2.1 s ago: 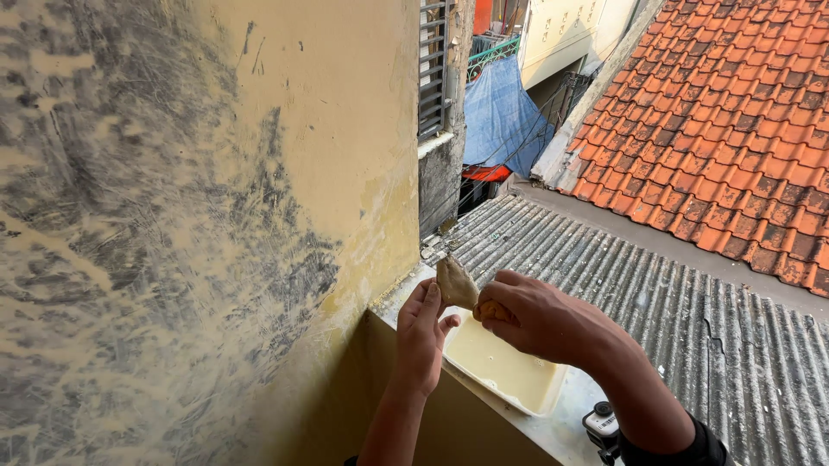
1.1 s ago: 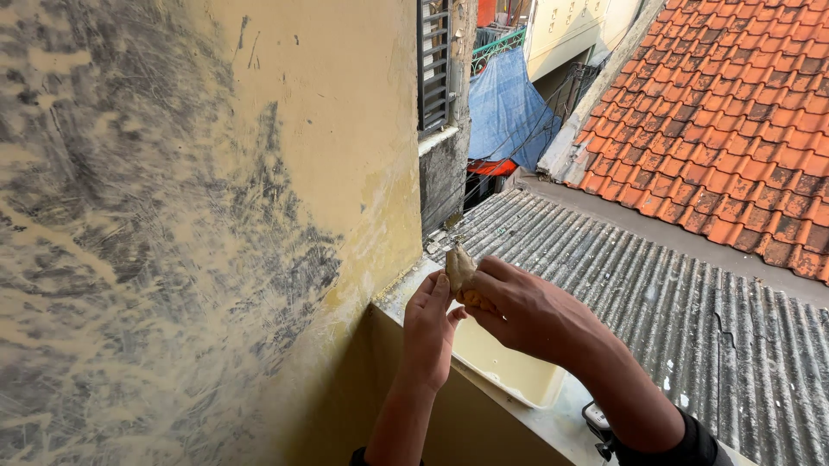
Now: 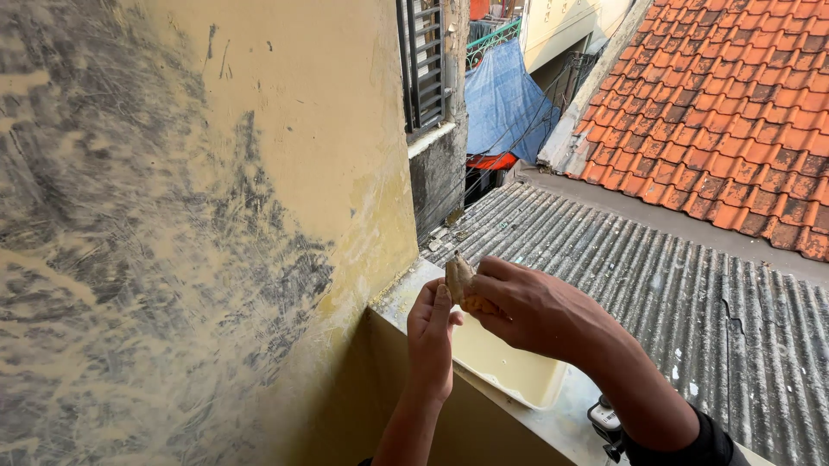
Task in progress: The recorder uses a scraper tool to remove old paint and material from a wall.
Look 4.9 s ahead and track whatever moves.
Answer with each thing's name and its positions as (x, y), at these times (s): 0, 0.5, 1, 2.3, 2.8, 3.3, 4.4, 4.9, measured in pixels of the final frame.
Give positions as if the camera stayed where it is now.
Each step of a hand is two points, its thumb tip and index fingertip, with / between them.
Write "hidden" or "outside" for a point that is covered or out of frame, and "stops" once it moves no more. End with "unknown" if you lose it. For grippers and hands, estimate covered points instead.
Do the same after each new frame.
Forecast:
folded piece of sandpaper: (457, 277) (462, 275) (452, 280) outside outside outside outside outside
yellow-orange sponge: (479, 306) (486, 301) (497, 313) (155, 110) outside outside outside (203, 194)
left hand: (445, 290)/(459, 284) (448, 284)/(462, 279) (431, 289)/(441, 280) outside outside outside (4, 115)/outside (15, 115)/outside
right hand: (473, 313)/(475, 300) (481, 311)/(479, 297) (491, 321)/(482, 303) (168, 124)/(159, 110) outside (245, 7)/outside outside (241, 186)/(190, 200)

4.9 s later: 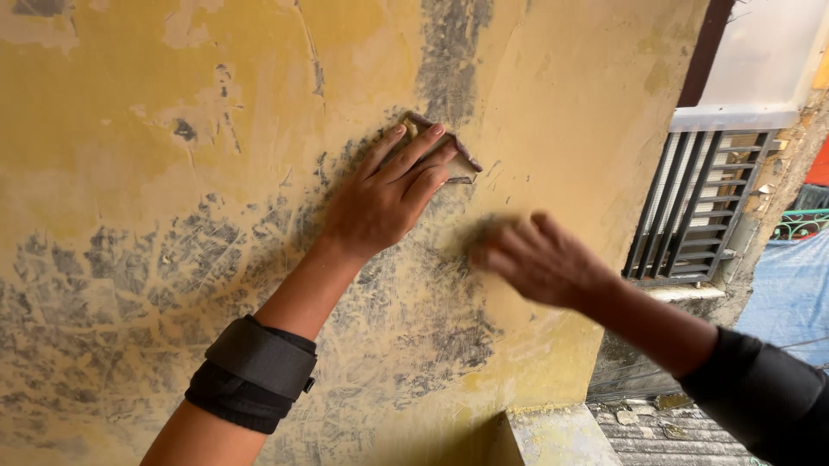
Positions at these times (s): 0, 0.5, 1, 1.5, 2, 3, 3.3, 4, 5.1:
folded piece of sandpaper: (443, 151) (457, 178) (464, 182) (469, 205) (467, 194) (464, 182) (454, 164) (438, 153) (451, 311)
yellow-orange sponge: (484, 246) (510, 328) (536, 301) (561, 267) (546, 230) (614, 177) (647, 42) (547, 17) hidden
left hand: (443, 182)/(441, 169) (448, 208)/(444, 201) (452, 209)/(452, 202) (452, 233)/(454, 225) (450, 219)/(447, 215) (452, 215)/(451, 206) (448, 200)/(444, 194) (431, 184)/(429, 174) (433, 329)/(438, 321)
right hand: (509, 251)/(476, 247) (524, 334)/(491, 340) (551, 318)/(521, 302) (586, 278)/(554, 267) (565, 258)/(523, 230) (614, 178)/(624, 170) (644, 62)/(653, 61) (539, 48)/(545, 24) outside

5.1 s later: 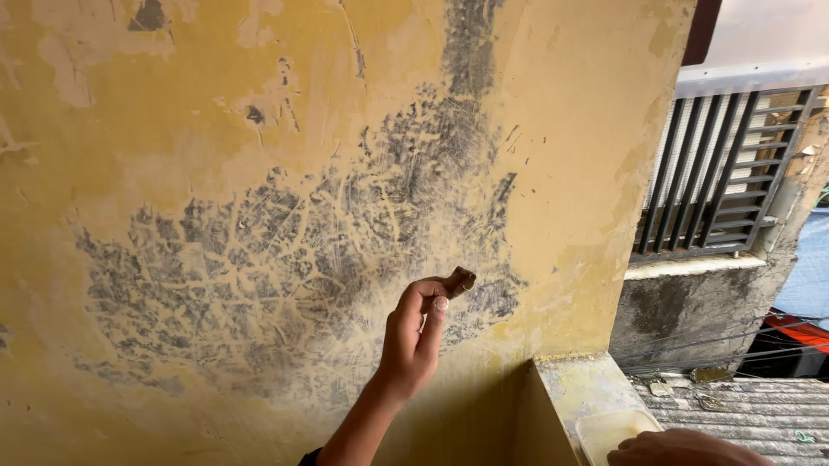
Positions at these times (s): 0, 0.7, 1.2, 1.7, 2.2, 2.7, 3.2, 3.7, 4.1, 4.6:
folded piece of sandpaper: (457, 281) (479, 313) (491, 312) (515, 293) (516, 273) (508, 235) (511, 202) (516, 84) (500, 134) (500, 114)
left hand: (440, 297)/(446, 291) (459, 303)/(467, 309) (467, 345)/(476, 321) (463, 296)/(467, 280) (477, 277)/(481, 265) (483, 241)/(486, 231) (485, 209)/(490, 196) (460, 90)/(452, 45) (459, 113)/(455, 66) (458, 122)/(453, 78)
right hand: outside (489, 317)/(471, 264) (506, 317)/(492, 300) (529, 312)/(494, 284) (532, 303)/(514, 273) (539, 278)/(517, 237) (545, 233)/(528, 227) (528, 156)/(520, 98) (514, 187)/(506, 122) (520, 175)/(518, 102)

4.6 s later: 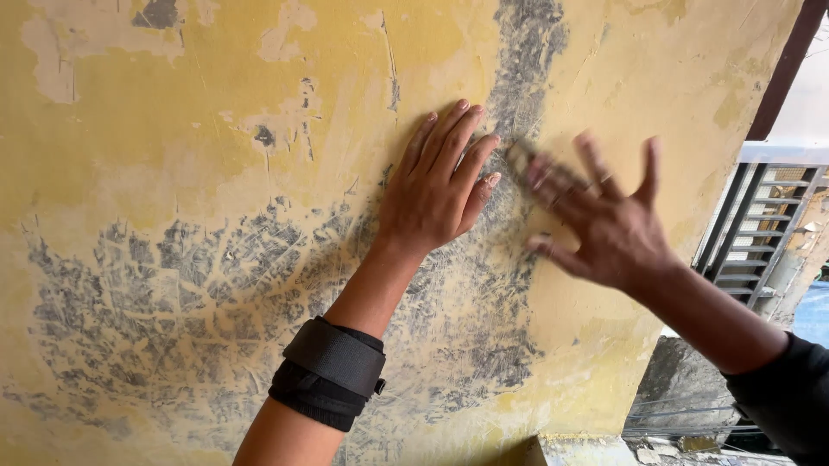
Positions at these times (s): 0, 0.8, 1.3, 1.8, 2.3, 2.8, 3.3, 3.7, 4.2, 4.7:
folded piece of sandpaper: (528, 168) (564, 124) (580, 122) (591, 116) (590, 109) (589, 119) (594, 116) (569, 165) (599, 113) (575, 130)
left hand: (493, 174)/(491, 132) (488, 178)/(485, 134) (503, 175)/(499, 123) (516, 171)/(505, 114) (515, 174)/(505, 116) (513, 171)/(498, 114) (511, 174)/(498, 118) (514, 185)/(496, 123) (520, 183)/(496, 115) (524, 175)/(503, 114)
right hand: (544, 228)/(545, 159) (557, 184)/(559, 140) (557, 181)/(576, 126) (567, 175)/(591, 116) (564, 175)/(589, 122) (570, 173)/(587, 121) (575, 170)/(589, 122) (562, 216)/(575, 170) (563, 188)/(584, 145) (565, 195)/(573, 133)

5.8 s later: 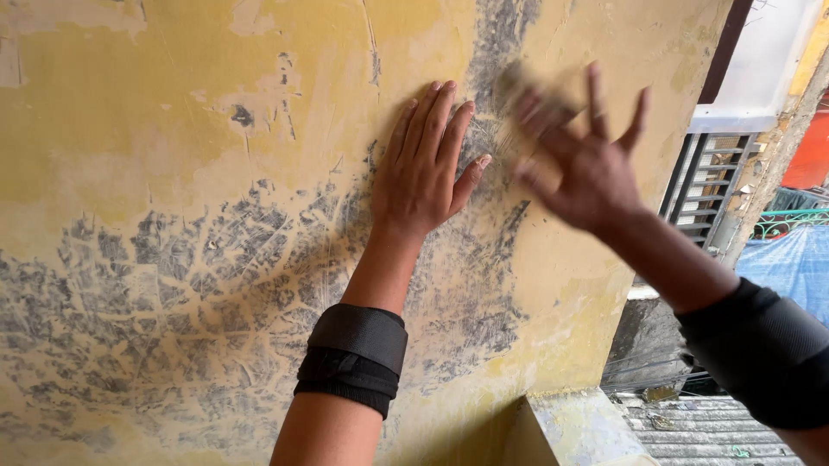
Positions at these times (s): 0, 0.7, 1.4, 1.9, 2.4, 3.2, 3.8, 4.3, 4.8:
folded piece of sandpaper: (534, 98) (534, 104) (526, 141) (522, 139) (530, 51) (515, 38) (551, 65) (562, 132) (529, 134)
left hand: (486, 159)/(466, 103) (495, 180)/(516, 142) (504, 192)/(527, 159) (504, 188)/(525, 150) (580, 142)/(538, 57) (532, 192)/(539, 77) (552, 167)/(540, 59) (567, 209)/(555, 138) (528, 182)/(523, 155)
right hand: (523, 161)/(522, 102) (513, 195)/(511, 127) (534, 213)/(531, 165) (671, 64)/(709, 8) (648, 66)/(695, 8) (652, 68)/(700, 10) (649, 74)/(696, 17) (651, 76)/(694, 20) (655, 79)/(696, 23)

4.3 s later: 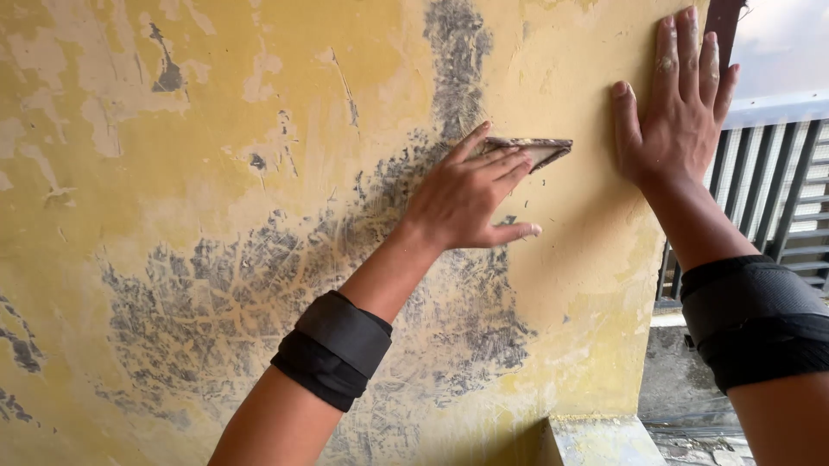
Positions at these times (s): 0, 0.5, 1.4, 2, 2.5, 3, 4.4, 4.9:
folded piece of sandpaper: (528, 153) (502, 156) (499, 188) (507, 93) (498, 60) (510, 105) (507, 78) (506, 94)
left hand: (539, 228)/(525, 159) (505, 202)/(498, 176) (524, 262)/(499, 194) (558, 173)/(507, 102) (576, 167)/(503, 69) (575, 188)/(510, 105) (590, 175)/(509, 83) (594, 199)/(509, 103)
right hand: (623, 87)/(671, 23) (629, 90)/(674, 26) (626, 97)/(667, 34) (627, 96)/(670, 33) (620, 107)/(669, 46) (619, 94)/(666, 38) (633, 88)/(670, 31) (630, 95)/(669, 34)

